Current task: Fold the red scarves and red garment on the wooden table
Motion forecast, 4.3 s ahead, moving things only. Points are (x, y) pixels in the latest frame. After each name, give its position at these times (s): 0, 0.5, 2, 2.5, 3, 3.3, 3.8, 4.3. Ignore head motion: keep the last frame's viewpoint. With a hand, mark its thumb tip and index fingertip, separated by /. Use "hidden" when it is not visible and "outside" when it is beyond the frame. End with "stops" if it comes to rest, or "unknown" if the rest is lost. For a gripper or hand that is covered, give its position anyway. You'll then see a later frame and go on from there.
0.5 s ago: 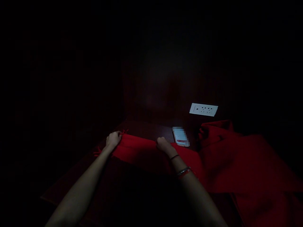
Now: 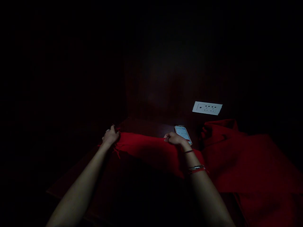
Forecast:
red fringed scarf: (178, 159) (182, 160) (168, 155) (169, 157) (170, 157) (171, 157) (171, 154) (170, 154)
left hand: (119, 129)/(115, 125) (121, 135)/(118, 130) (150, 157)/(151, 146) (155, 164)/(160, 164) (157, 165)/(163, 165) (157, 165)/(163, 165) (158, 163)/(161, 162) (156, 159)/(160, 158)
right hand: (166, 140)/(164, 141) (164, 136)/(160, 132) unknown

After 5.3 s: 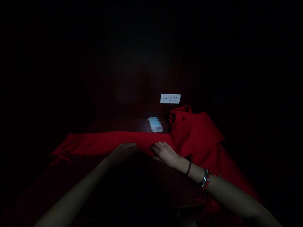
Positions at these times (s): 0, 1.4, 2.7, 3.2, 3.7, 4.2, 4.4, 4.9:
red fringed scarf: (144, 142) (145, 142) (144, 140) (187, 120) (200, 130) (184, 129) (182, 132) (181, 131)
left hand: (137, 151)/(137, 152) (136, 153)/(137, 152) (147, 129)/(148, 130) (187, 99)/(189, 96) (204, 110)/(205, 107) (163, 148)/(164, 141) (155, 147)/(159, 143) (154, 148)/(157, 144)
right hand: (154, 157)/(152, 149) (152, 152)/(151, 150) (165, 145)/(161, 140) (220, 123)/(213, 115) (226, 135)/(223, 127) (197, 140)/(190, 134) (187, 142)/(182, 140) (188, 139)/(188, 141)

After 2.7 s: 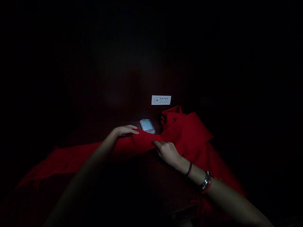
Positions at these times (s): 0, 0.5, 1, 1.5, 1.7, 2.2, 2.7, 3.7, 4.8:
red fringed scarf: (135, 144) (178, 122) (190, 130) (176, 131) (173, 133) (173, 133) (170, 133) (174, 130) (171, 124)
left hand: (139, 133)/(139, 134) (177, 101)/(179, 97) (193, 111)/(194, 108) (156, 152)/(156, 144) (147, 151)/(151, 147) (146, 152)/(149, 147) (145, 154)/(146, 153) (149, 139)/(153, 134) (148, 113)/(148, 116)
right hand: (157, 148)/(153, 144) (208, 124)/(201, 116) (214, 134)/(211, 127) (188, 141)/(181, 135) (179, 144)/(173, 142) (180, 140)/(180, 142) (175, 145)/(172, 144) unknown

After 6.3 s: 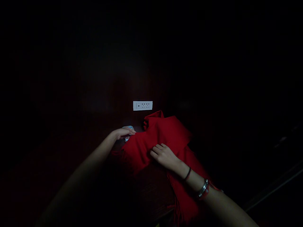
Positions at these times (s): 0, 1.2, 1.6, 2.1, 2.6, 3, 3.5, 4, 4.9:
red fringed scarf: (154, 139) (163, 136) (163, 135) (153, 118) (91, 175) (90, 174) (97, 161) (100, 170) (105, 165)
right hand: (153, 154)/(152, 154) (174, 126)/(179, 122) (176, 127)/(178, 123) (166, 103)/(169, 94) (118, 155)/(119, 144) (105, 160)/(99, 159) (163, 128)/(158, 122) (138, 161)/(137, 145) (182, 123)/(179, 123)

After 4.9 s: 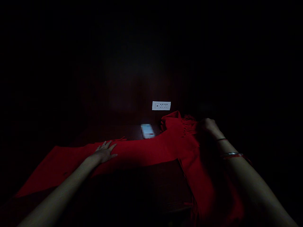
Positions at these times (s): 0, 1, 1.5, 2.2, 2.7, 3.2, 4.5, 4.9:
red fringed scarf: (128, 155) (134, 153) (129, 156) (130, 149) (129, 148) (128, 149) (125, 149) (140, 147)
left hand: (116, 154)/(115, 144) (134, 146)/(131, 140) (133, 145)/(131, 140) (122, 138)/(119, 140) (130, 134)/(126, 139) (136, 140)/(131, 141) (129, 133)/(126, 137) (121, 135)/(118, 139)
right hand: (202, 125)/(198, 125) (157, 136)/(156, 135) (141, 141)/(139, 139) (153, 133)/(151, 131) (143, 131)/(142, 134) (137, 138)/(136, 136) (137, 136)/(135, 132) (167, 121)/(166, 121)

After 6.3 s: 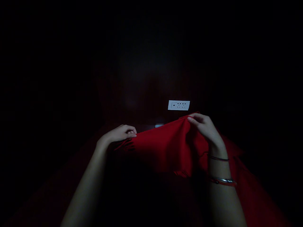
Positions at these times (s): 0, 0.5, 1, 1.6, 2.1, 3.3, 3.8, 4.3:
red fringed scarf: (170, 148) (178, 154) (156, 145) (146, 149) (140, 153) (143, 149) (145, 156) (142, 154)
left hand: (137, 136)/(135, 138) (169, 143)/(164, 129) (129, 119)/(131, 121) (142, 133)/(143, 137) (95, 132)/(92, 134) (128, 128)/(128, 131) (150, 140)/(149, 142) unknown
right hand: (188, 119)/(186, 121) (175, 124)/(172, 124) (171, 137)/(172, 139) (145, 136)/(145, 139) (159, 141)/(161, 141) (165, 138)/(167, 140) (159, 140)/(160, 138) (160, 139)/(163, 138)

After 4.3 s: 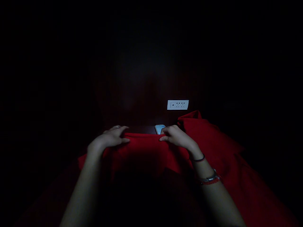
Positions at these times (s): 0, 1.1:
red fringed scarf: (142, 156) (145, 148)

